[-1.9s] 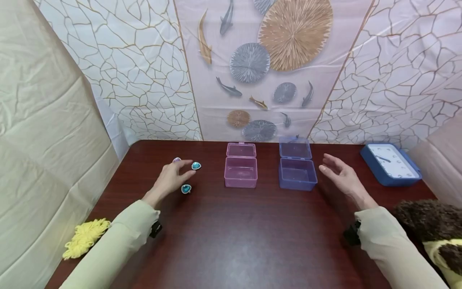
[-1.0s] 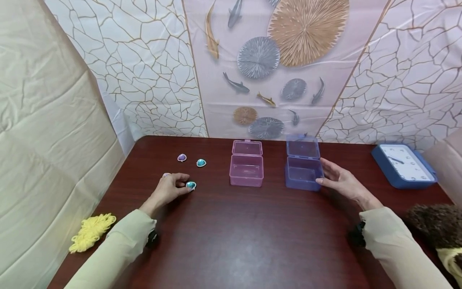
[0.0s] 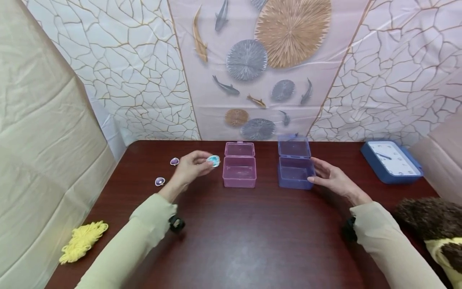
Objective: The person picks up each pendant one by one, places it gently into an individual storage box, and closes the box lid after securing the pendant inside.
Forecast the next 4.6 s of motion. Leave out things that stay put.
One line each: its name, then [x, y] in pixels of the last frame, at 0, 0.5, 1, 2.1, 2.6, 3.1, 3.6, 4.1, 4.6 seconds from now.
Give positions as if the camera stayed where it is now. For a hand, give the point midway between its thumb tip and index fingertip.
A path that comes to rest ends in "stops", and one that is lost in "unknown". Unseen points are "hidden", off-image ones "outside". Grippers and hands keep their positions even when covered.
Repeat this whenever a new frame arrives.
teal gem pendant: [214, 161] [291, 162] [302, 170] [305, 182] stops
left hand: [219, 161] [294, 161] [305, 168] [306, 177] [306, 178] [307, 178] [308, 174] [294, 154] [200, 155]

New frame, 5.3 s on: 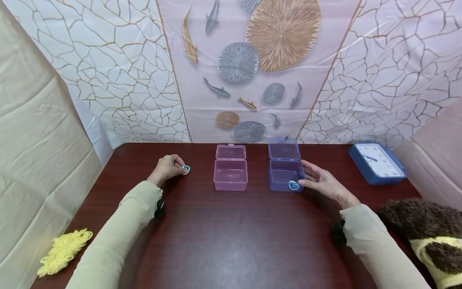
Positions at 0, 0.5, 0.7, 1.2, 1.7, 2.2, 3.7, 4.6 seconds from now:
teal gem pendant: [185, 169] [236, 149] [267, 154] [291, 163] [295, 168] [296, 170] [296, 174] [296, 174]
left hand: [190, 168] [239, 148] [269, 153] [294, 162] [297, 167] [299, 170] stops

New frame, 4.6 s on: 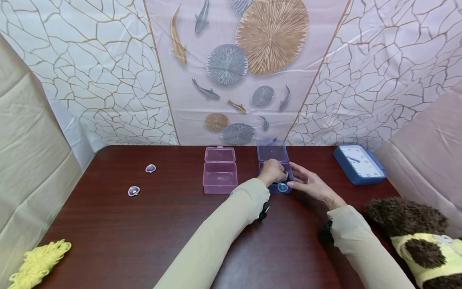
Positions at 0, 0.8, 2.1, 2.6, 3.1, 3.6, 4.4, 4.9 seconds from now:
purple gem pendant: [134, 191] [134, 191] [134, 191] [134, 191] [134, 191] [134, 191] [142, 183] [215, 166]
left hand: [289, 173] [288, 174] [283, 171] [272, 166] [155, 169] [135, 185] [148, 181] [217, 164]
right hand: [293, 172] [292, 172] [291, 172] [297, 167] [246, 168] [234, 170] stops

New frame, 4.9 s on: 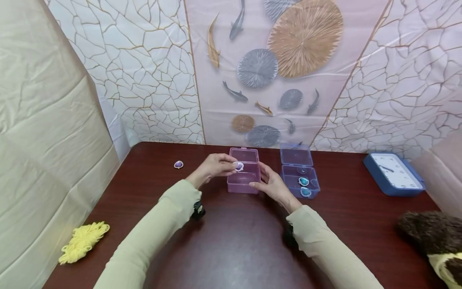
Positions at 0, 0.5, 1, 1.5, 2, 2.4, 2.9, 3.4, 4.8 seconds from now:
purple gem pendant: [239, 166] [251, 176] [254, 180] [252, 185] stops
purple gem pendant: [178, 165] [178, 165] [178, 165] [178, 165] [178, 165] [178, 165] [179, 164] [182, 163] [251, 169]
left hand: [241, 164] [255, 174] [255, 179] [254, 182] [255, 181] [241, 165] [184, 158] [187, 163] [254, 168]

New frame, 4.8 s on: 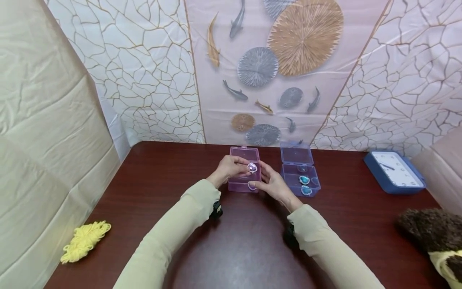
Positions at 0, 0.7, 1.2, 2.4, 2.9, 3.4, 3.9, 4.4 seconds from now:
left hand: [254, 167] [257, 170] [255, 172] [254, 173] [254, 172] [234, 148] [234, 151] [234, 153]

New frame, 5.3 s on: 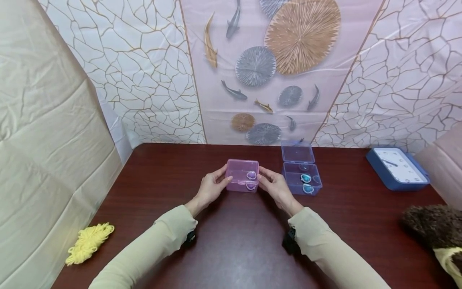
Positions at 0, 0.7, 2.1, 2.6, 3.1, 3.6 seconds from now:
left hand: [235, 170] [233, 166] [287, 150] [290, 152] [291, 165] [288, 172]
right hand: [262, 171] [263, 169] [320, 176] [318, 177] [323, 171] [319, 173]

